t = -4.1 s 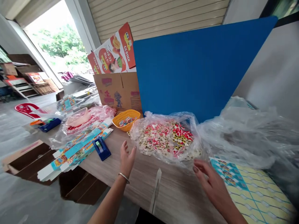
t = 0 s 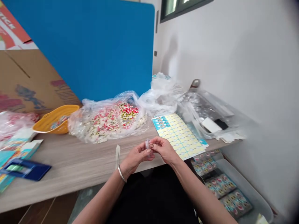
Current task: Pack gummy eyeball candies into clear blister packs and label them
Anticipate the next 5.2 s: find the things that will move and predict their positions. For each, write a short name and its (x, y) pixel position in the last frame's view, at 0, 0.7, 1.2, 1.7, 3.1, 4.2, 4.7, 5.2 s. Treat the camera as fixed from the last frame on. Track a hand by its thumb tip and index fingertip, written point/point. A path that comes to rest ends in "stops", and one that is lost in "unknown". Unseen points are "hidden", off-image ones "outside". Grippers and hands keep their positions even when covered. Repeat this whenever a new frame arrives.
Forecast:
clear plastic blister pack: (147, 144) (141, 143) (142, 143) (142, 141) (132, 146) (118, 126) (119, 123) (121, 122)
left hand: (152, 150)/(154, 146) (146, 146)/(144, 142) (146, 145)/(145, 142) (146, 145)/(146, 141) (132, 144)/(134, 142) (122, 122)/(118, 122) (120, 120)/(118, 121) (122, 120)/(121, 121)
right hand: (150, 145)/(151, 145) (145, 138)/(145, 139) (149, 141)/(150, 143) (143, 141)/(144, 144) (143, 138)/(145, 141) (133, 119)/(132, 122) (129, 119)/(127, 120) (124, 118)/(124, 120)

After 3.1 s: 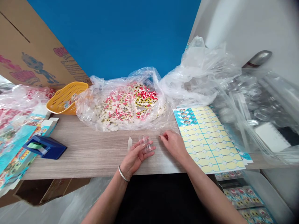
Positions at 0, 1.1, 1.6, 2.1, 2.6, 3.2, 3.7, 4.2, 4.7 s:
clear plastic blister pack: (146, 145) (131, 114) (131, 110) (133, 110) (133, 111) (134, 111) (133, 108) (135, 105) (139, 107)
red and white gummy mouth: hidden hidden hidden hidden hidden hidden hidden (141, 97) (140, 111)
left hand: (146, 144)/(149, 139) (135, 111)/(131, 110) (133, 109)/(131, 108) (135, 108)/(134, 107) (135, 105)/(135, 108) (133, 106)/(133, 107) (135, 104)/(134, 106) (133, 102)/(133, 102) (140, 103)/(139, 102)
right hand: (161, 136)/(162, 140) (149, 108)/(148, 111) (143, 107)/(141, 107) (138, 105)/(138, 107) (141, 101)/(142, 103) (137, 110)/(136, 110) (145, 94)/(144, 94) (140, 97)/(141, 96) (143, 111)/(141, 111)

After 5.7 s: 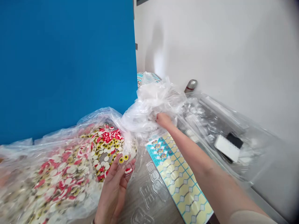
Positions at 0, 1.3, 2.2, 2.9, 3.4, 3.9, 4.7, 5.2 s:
clear plastic blister pack: (126, 165) outside outside stops
clear plastic blister pack: (142, 217) (142, 217) outside (103, 190) (106, 187) (108, 187) (104, 183) (110, 189)
yellow gummy eyeball: (121, 161) outside outside stops
yellow gummy eyeball: (126, 158) outside outside stops
red and white gummy mouth: (128, 170) outside outside stops
yellow gummy eyeball: hidden hidden hidden hidden (90, 187) (93, 184) (88, 183) (98, 185)
yellow gummy eyeball: hidden hidden hidden hidden hidden (101, 178) (92, 180) (106, 178)
red and white gummy mouth: hidden hidden hidden hidden hidden hidden (104, 171) (103, 200)
left hand: (126, 164)/(121, 155) outside/(85, 222) outside/(97, 219) (82, 187)/(95, 180) (92, 182)/(97, 178) (91, 183)/(96, 178) (84, 183)/(92, 175) (94, 185)/(106, 175)
right hand: (158, 120)/(156, 120) (153, 190)/(144, 191) outside (94, 186)/(95, 189) (107, 164)/(108, 166) (104, 177)/(103, 181) (103, 168)/(104, 171) (107, 194)/(106, 195)

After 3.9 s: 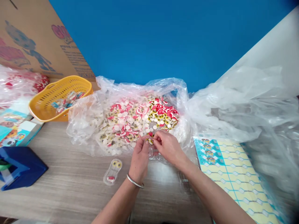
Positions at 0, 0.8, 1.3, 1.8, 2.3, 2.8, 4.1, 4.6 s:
clear plastic blister pack: (153, 149) (153, 145) (158, 152) (167, 154) (171, 156) (179, 159) (171, 157) (171, 158)
yellow gummy eyeball: (149, 141) (150, 139) (161, 147) (173, 149) (178, 151) (188, 156) (178, 151) (178, 151)
yellow gummy eyeball: (153, 140) (154, 139) (166, 144) (178, 150) (183, 153) (194, 158) (183, 153) (182, 154)
red and white gummy mouth: hidden (162, 137) (161, 161) (177, 165) (182, 169) (192, 176) (180, 167) (180, 168)
left hand: (151, 140)/(150, 138) (151, 138)/(151, 134) (164, 146)/(165, 142) (186, 163)/(169, 141) (190, 160)/(175, 144) (202, 166)/(184, 149) (188, 157)/(173, 145) (188, 157)/(174, 146)
right hand: (155, 140)/(154, 143) (162, 134)/(162, 138) (163, 157)/(160, 157) (234, 117)/(225, 111) (236, 114)/(232, 114) (222, 142)/(216, 139) (210, 104)/(212, 104) (214, 108)/(214, 105)

